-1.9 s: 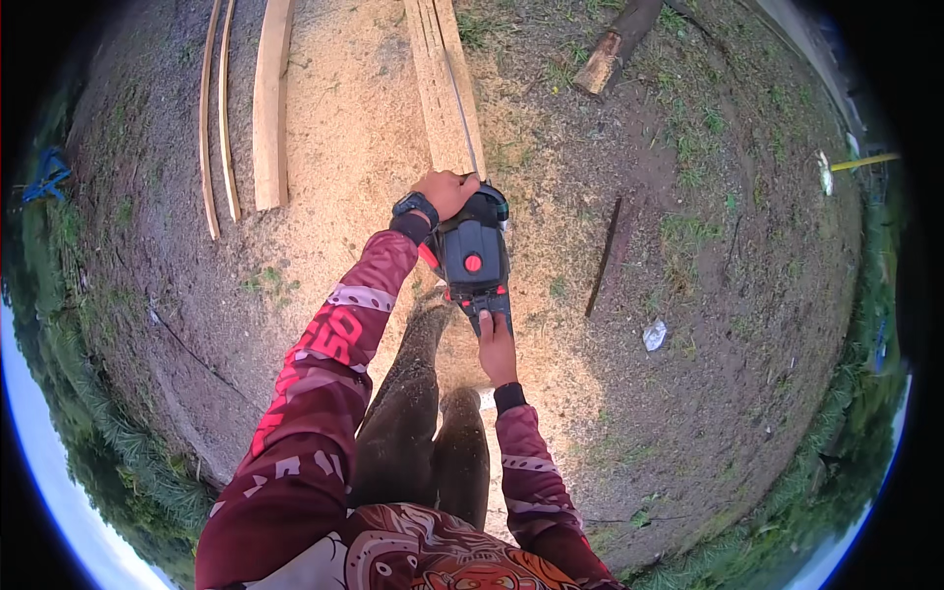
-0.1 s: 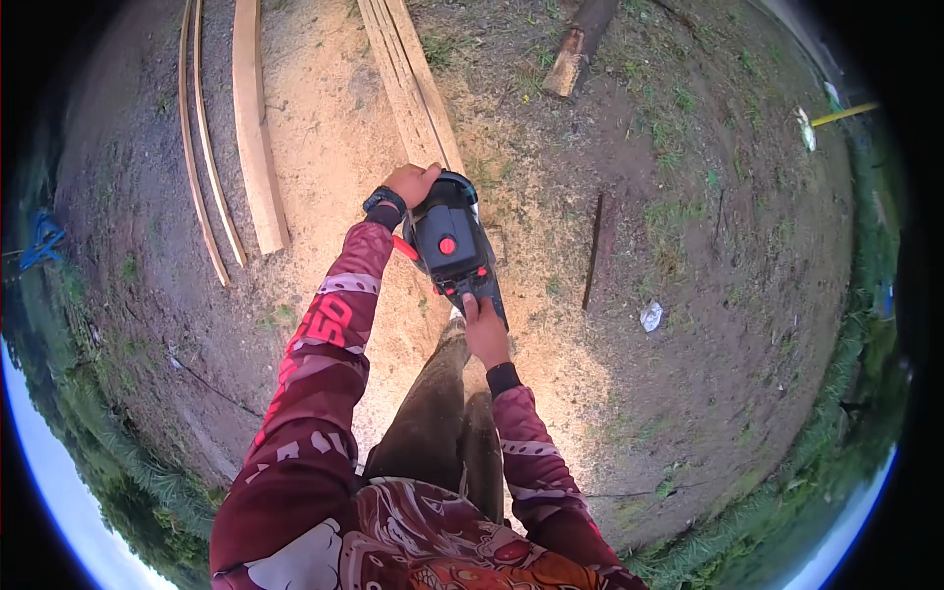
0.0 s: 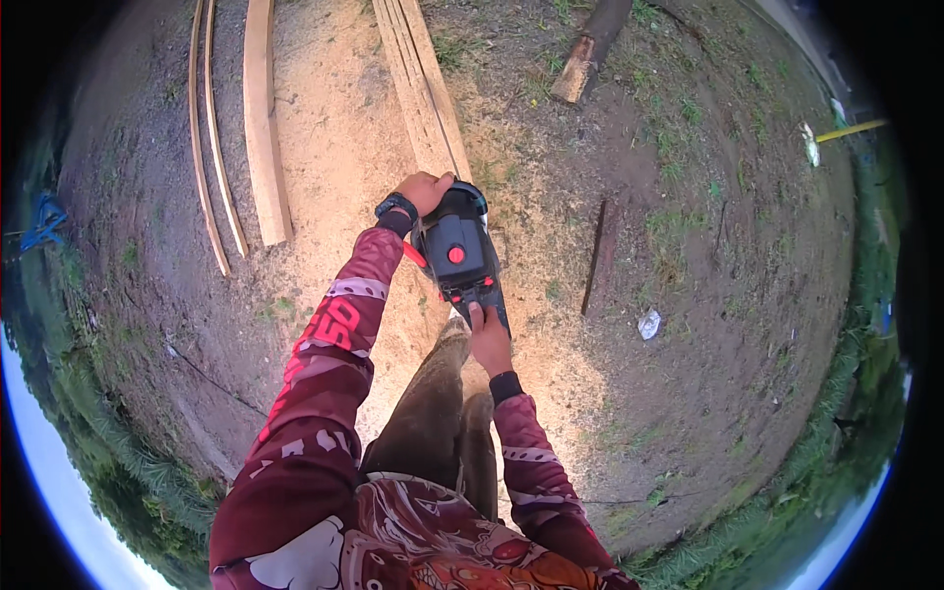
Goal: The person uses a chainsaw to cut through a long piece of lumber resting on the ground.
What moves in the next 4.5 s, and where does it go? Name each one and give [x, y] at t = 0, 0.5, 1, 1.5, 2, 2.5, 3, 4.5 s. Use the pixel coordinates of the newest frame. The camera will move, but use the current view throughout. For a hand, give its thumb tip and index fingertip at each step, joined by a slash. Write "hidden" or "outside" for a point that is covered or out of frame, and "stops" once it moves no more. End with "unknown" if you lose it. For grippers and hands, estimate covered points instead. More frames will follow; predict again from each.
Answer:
black and red chainsaw: [453, 239] [475, 292] [489, 349] [499, 384] [493, 363] [477, 301] [490, 354] [511, 435]
left hand: [454, 173]/[436, 190] [470, 224]/[451, 239] [489, 290]/[469, 297] [500, 330]/[480, 334] [491, 302]/[470, 309] [477, 239]/[455, 248] [493, 295]/[472, 302] [516, 389]/[496, 388]
right hand: [475, 302]/[481, 309] [492, 351]/[496, 353] [506, 401]/[508, 400] [513, 432]/[515, 428] [507, 415]/[509, 413] [498, 368]/[502, 372] [510, 409]/[513, 406] [523, 474]/[524, 469]

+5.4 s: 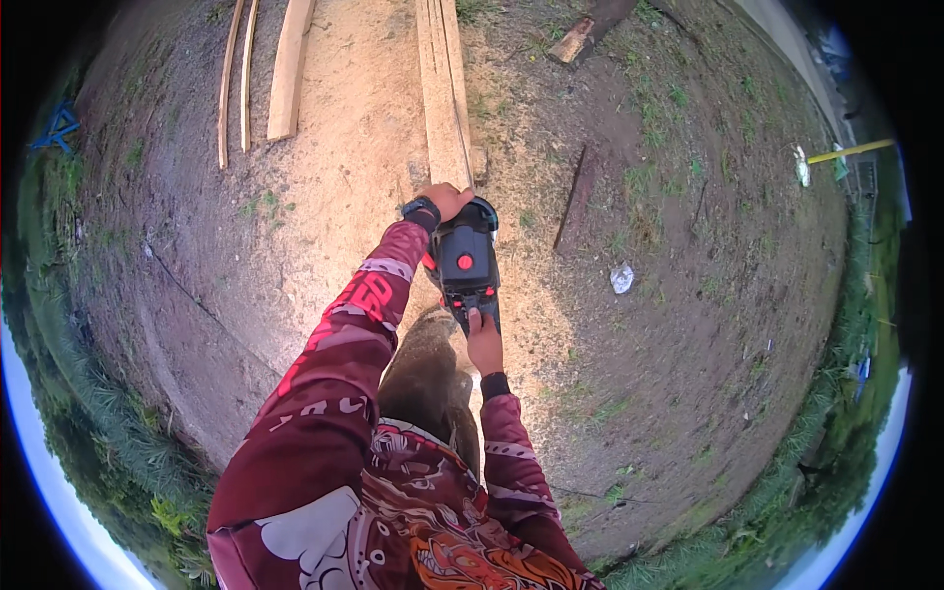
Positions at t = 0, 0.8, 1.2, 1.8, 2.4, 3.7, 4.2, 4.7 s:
black and red chainsaw: [465, 249] [475, 330] [472, 362] [468, 304] [474, 349] [472, 351] [471, 365] [471, 327]
left hand: [472, 188]/[450, 199] [483, 272]/[464, 277] [482, 303]/[459, 310] [475, 245]/[455, 249] [482, 291]/[462, 295] [479, 295]/[460, 302] [479, 307]/[461, 312] [473, 262]/[454, 266]
right hand: [474, 306]/[479, 312] [484, 384]/[486, 385] [481, 412]/[482, 414] [476, 365]/[479, 367] [483, 404]/[485, 404] [482, 412]/[484, 416] [481, 416]/[482, 418] [476, 380]/[481, 385]

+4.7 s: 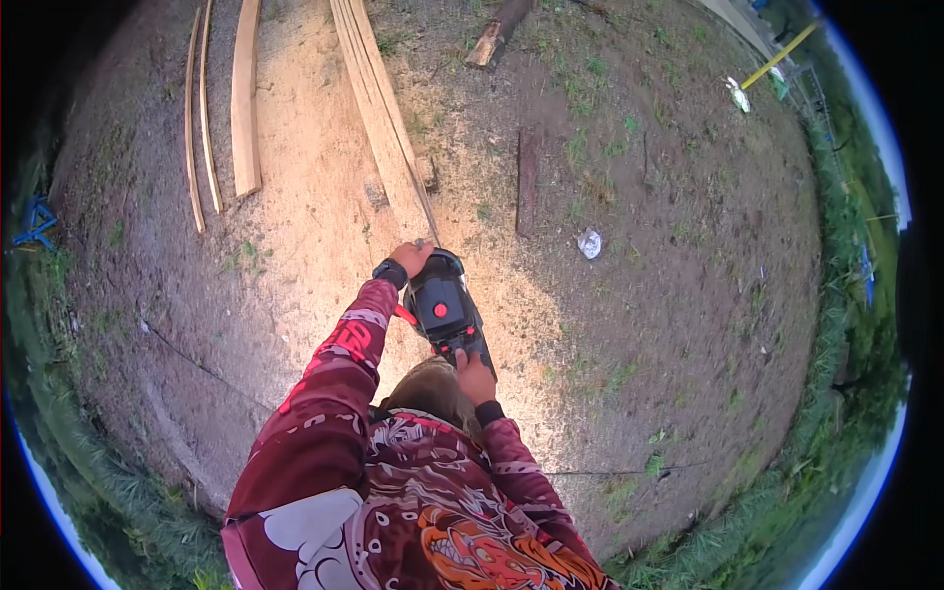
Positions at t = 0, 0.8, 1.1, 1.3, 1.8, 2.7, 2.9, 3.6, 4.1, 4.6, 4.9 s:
black and red chainsaw: [438, 298] [483, 371] [490, 404] [472, 429] [477, 456] [501, 382] [496, 365] [480, 335] [476, 331] stops
left hand: [425, 239]/[412, 252] [451, 324]/[448, 342] [438, 387]/[433, 392] [406, 411]/[421, 429] [431, 436]/[433, 441] [494, 344]/[484, 355] [490, 324]/[481, 335] [471, 296]/[463, 307] [468, 291]/[461, 302] stops
right hand: [454, 343]/[464, 352] [529, 414]/[532, 415] [548, 428]/[556, 416] [538, 445]/[546, 433] [532, 478]/[537, 469] [521, 424]/[520, 426] [515, 408]/[513, 413] [502, 379]/[502, 384] [499, 375]/[498, 377] stops

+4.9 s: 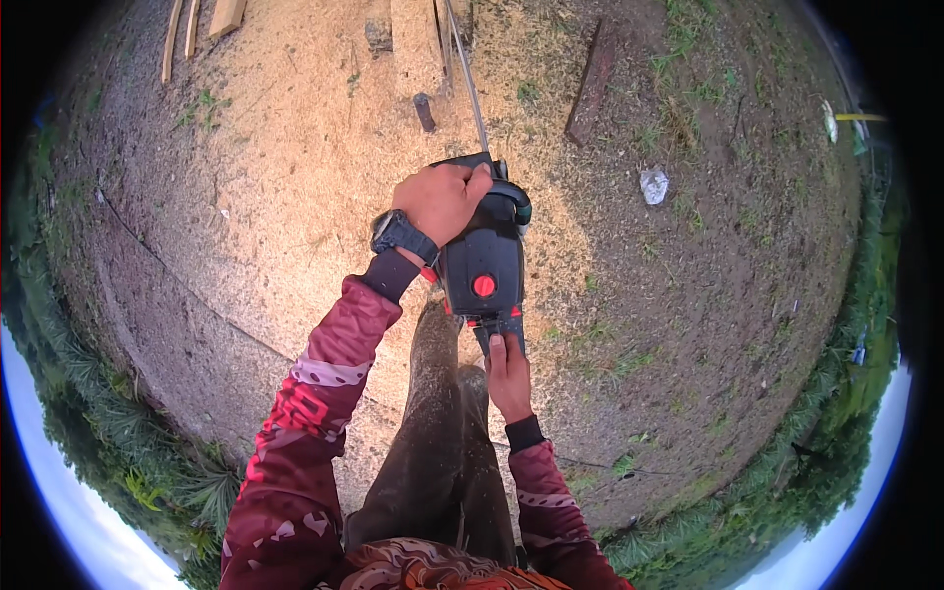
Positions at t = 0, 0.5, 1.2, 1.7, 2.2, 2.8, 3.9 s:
black and red chainsaw: [482, 249] [478, 239] [470, 222] [472, 220] [466, 203] [460, 184] [450, 147]
left hand: [487, 168]/[467, 184] [484, 157]/[463, 173] [476, 139]/[455, 154] [479, 137]/[457, 154] [473, 121]/[452, 141] [467, 103]/[446, 123] [460, 65]/[438, 87]
right hand: [496, 335]/[494, 337] [492, 325]/[489, 328] [482, 306]/[477, 311] [486, 303]/[481, 307] [481, 289]/[476, 294] [473, 270]/[467, 278] [462, 234]/[455, 243]

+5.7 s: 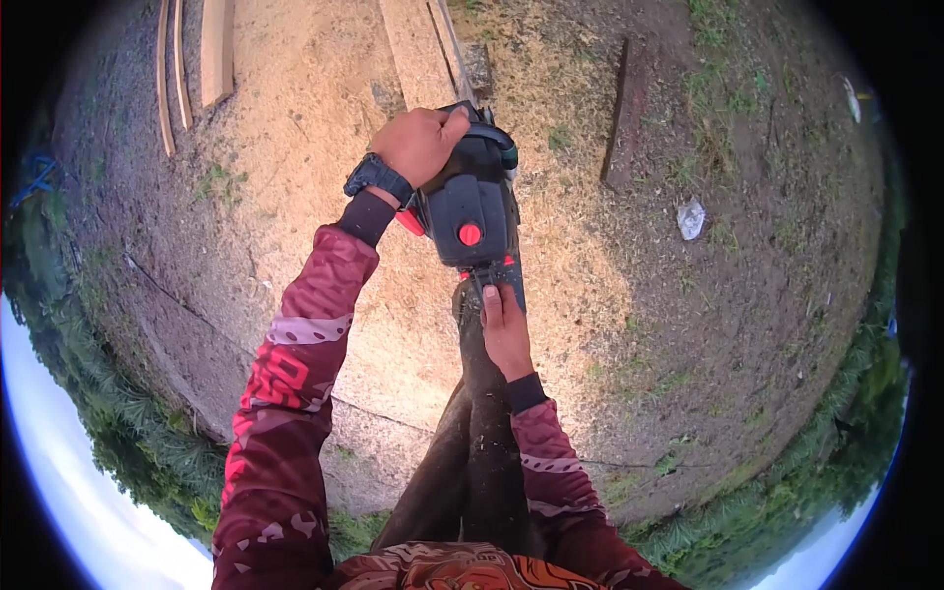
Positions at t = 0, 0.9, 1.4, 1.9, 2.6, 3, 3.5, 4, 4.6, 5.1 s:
black and red chainsaw: [469, 198] [457, 164] [450, 144] [447, 125] [437, 84] [429, 72] [430, 56] [417, 39] [412, 15] outside
left hand: [466, 113]/[444, 131] [454, 74]/[432, 97] [447, 56]/[426, 80] [443, 37]/[425, 59] [431, 2]/[416, 29] outside/[409, 17] outside/[407, 6] outside outside outside
right hand: [490, 287]/[486, 293] [480, 255]/[475, 265] [474, 237]/[470, 249] [471, 219]/[467, 233] [462, 179]/[458, 193] [458, 163]/[455, 179] [455, 144]/[454, 161] [444, 121]/[443, 141] [435, 95]/[434, 117] [430, 74]/[430, 94]

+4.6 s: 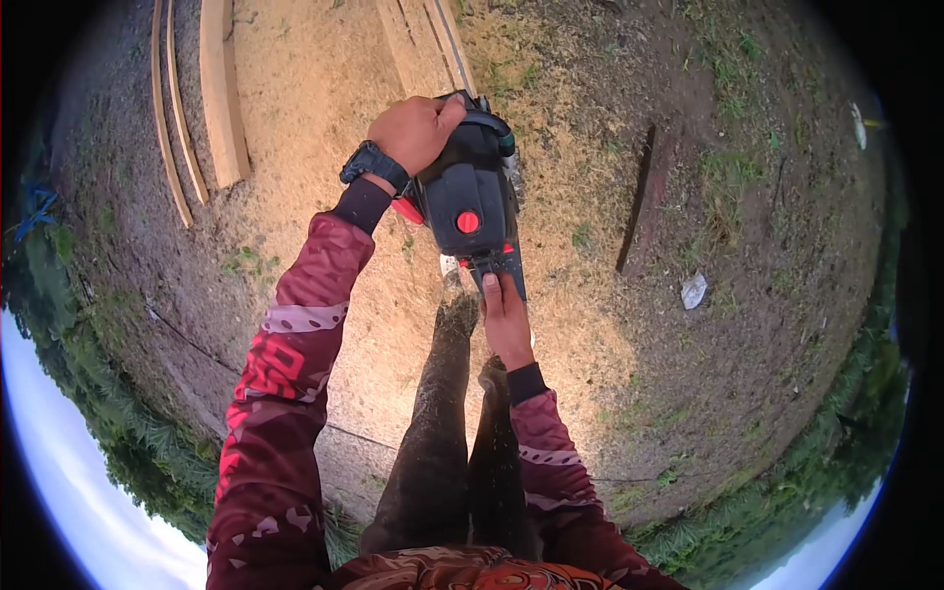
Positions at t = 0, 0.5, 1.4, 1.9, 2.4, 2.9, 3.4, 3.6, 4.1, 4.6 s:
black and red chainsaw: [468, 184] [459, 162] [454, 133] [444, 115] [440, 96] [430, 72] [422, 58] [422, 50] [415, 33] [413, 22]
left hand: [466, 99]/[442, 121] [457, 74]/[434, 97] [448, 45]/[425, 73] [440, 29]/[419, 56] [434, 11]/[412, 40] outside/[406, 22] outside/[399, 13] outside/[397, 6] outside outside
right hand: [492, 275]/[487, 283] [487, 254]/[483, 260] [481, 224]/[478, 235] [473, 205]/[470, 222] [467, 188]/[466, 200] [459, 161]/[455, 179] [452, 138]/[452, 162] [449, 132]/[447, 154] [442, 109]/[443, 132] [435, 98]/[433, 119]

